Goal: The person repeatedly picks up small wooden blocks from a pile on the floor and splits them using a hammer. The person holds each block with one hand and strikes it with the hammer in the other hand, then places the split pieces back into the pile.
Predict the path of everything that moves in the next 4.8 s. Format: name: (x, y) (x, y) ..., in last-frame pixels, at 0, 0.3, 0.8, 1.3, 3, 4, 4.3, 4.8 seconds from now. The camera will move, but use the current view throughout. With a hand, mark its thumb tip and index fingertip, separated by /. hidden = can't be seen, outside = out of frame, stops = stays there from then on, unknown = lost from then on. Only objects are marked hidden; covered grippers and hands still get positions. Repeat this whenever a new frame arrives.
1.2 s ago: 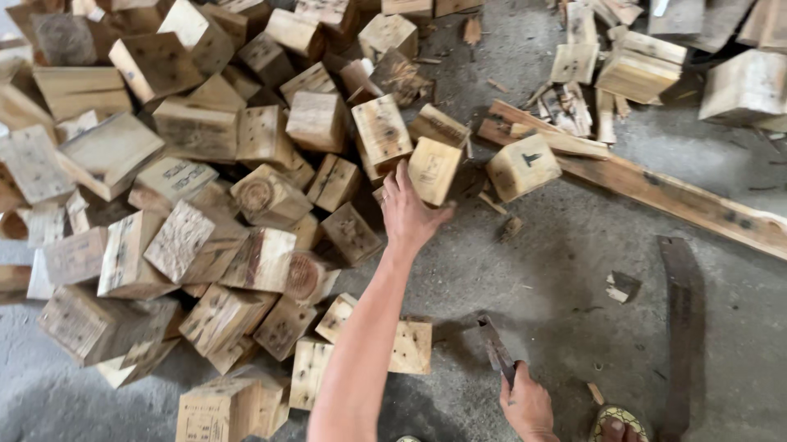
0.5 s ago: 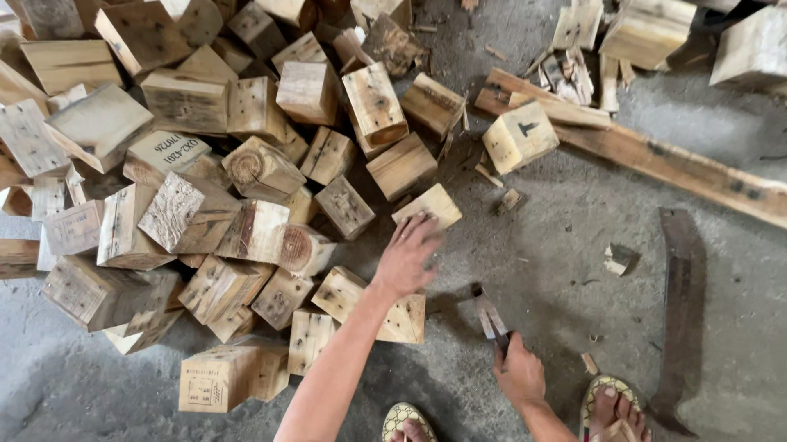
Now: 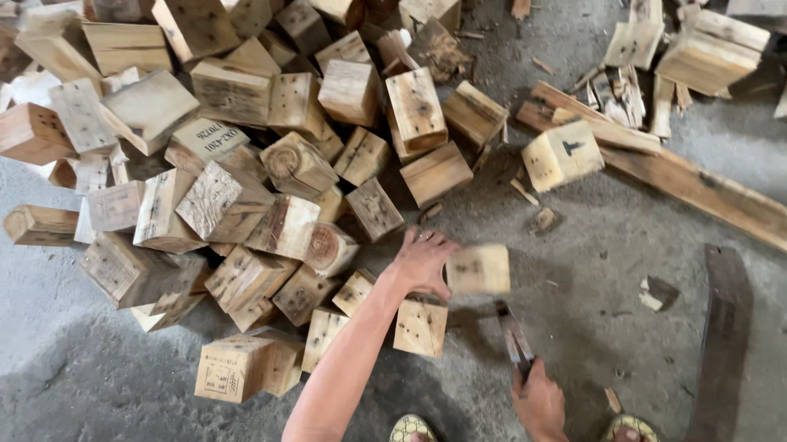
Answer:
claw hammer: (516, 343) (516, 342) (519, 338) (548, 323) (588, 297) outside (704, 280) (601, 282)
small yellow stamped wooden block: (477, 270) (480, 237) stops
pale wooden block with dark nail marks: (416, 113) (417, 104) (506, 254) (529, 263) (532, 264) (535, 257) (549, 260) (537, 260)
left hand: (453, 284)/(459, 232) (457, 130)/(391, 111) (481, 276)/(471, 232) (513, 288)/(497, 245) (531, 302)/(504, 254) (525, 296)/(500, 251) (533, 290)/(516, 247) (512, 286)/(504, 243)
right hand: (515, 368)/(531, 366) (515, 362)/(535, 355) (518, 361)/(532, 356) (552, 345)/(558, 332) (581, 325)/(600, 319) (684, 332)/(703, 332) (652, 312)/(667, 311) (578, 316)/(596, 315)

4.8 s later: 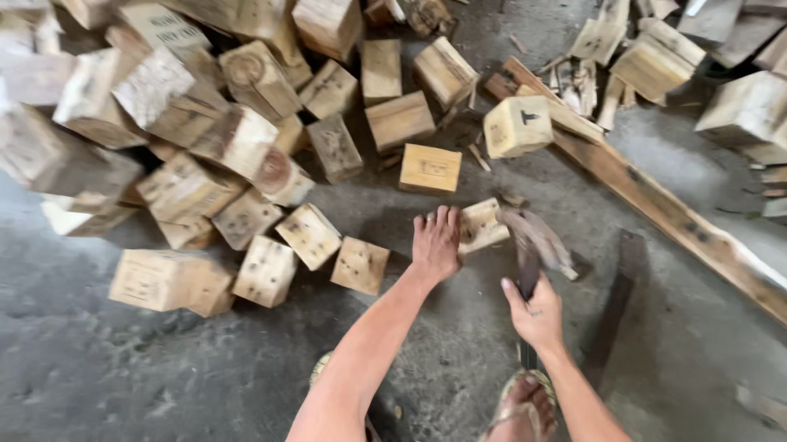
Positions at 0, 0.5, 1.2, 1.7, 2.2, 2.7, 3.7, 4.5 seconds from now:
claw hammer: (531, 255) (502, 291) (481, 289) (486, 293) (502, 301) (514, 296) (541, 272) (577, 308)
pale wooden block with dark nail marks: (480, 226) (397, 239) (389, 237) stops
pale wooden block marked with a black T: (518, 126) (518, 126) (481, 149) (256, 253) stops
brown wooden block with dark streaks: (445, 72) (445, 72) (445, 72) (445, 72) (488, 112) (487, 228) stops
left hand: (454, 248)/(453, 207) (424, 229)/(393, 172) (428, 120)/(445, 144) (423, 123)/(396, 72) (478, 70)/(480, 99) (479, 237)/(456, 219) (476, 265)/(465, 215) (476, 267)/(463, 217)
right hand: (506, 283)/(521, 285) (496, 314)/(502, 312) (481, 309)/(490, 307) (481, 313)/(495, 306) (496, 319)/(517, 312) (507, 314)/(519, 310) (521, 295)/(537, 295) (535, 294)/(546, 287)

